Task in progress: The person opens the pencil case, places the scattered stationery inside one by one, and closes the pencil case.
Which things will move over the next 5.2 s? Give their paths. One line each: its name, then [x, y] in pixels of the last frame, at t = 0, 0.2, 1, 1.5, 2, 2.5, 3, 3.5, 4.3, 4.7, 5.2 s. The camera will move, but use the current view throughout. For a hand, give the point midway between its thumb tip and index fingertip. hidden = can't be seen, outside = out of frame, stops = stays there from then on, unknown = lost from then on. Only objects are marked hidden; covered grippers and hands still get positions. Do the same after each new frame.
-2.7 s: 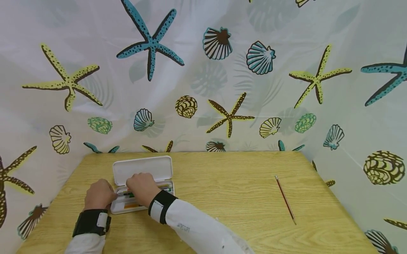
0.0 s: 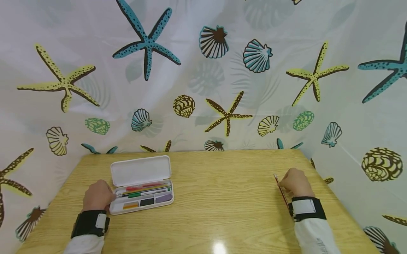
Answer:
red pencil with eraser tip: [284, 198] [284, 198] [284, 196] [281, 192] [259, 176] [218, 167] [174, 170] [146, 180] [142, 188] stops
right hand: [278, 183] [278, 187] [278, 187] [275, 183] [251, 169] [212, 163] [173, 166] [146, 177] [136, 184] [138, 186] [139, 186]

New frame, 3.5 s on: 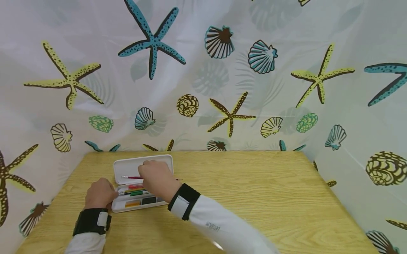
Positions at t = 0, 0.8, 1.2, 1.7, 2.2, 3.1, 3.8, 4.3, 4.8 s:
red pencil with eraser tip: [149, 179] [145, 186] [144, 188] [145, 188] [145, 188] [145, 188] [145, 188] [145, 188] hidden
left hand: [121, 192] [121, 193] [121, 193] [121, 192] [121, 192] [121, 191] [121, 191] [121, 192] [129, 179]
right hand: [149, 176] [139, 183] [140, 184] [142, 185] [144, 175] [181, 156] [170, 165] [167, 175] [165, 183]

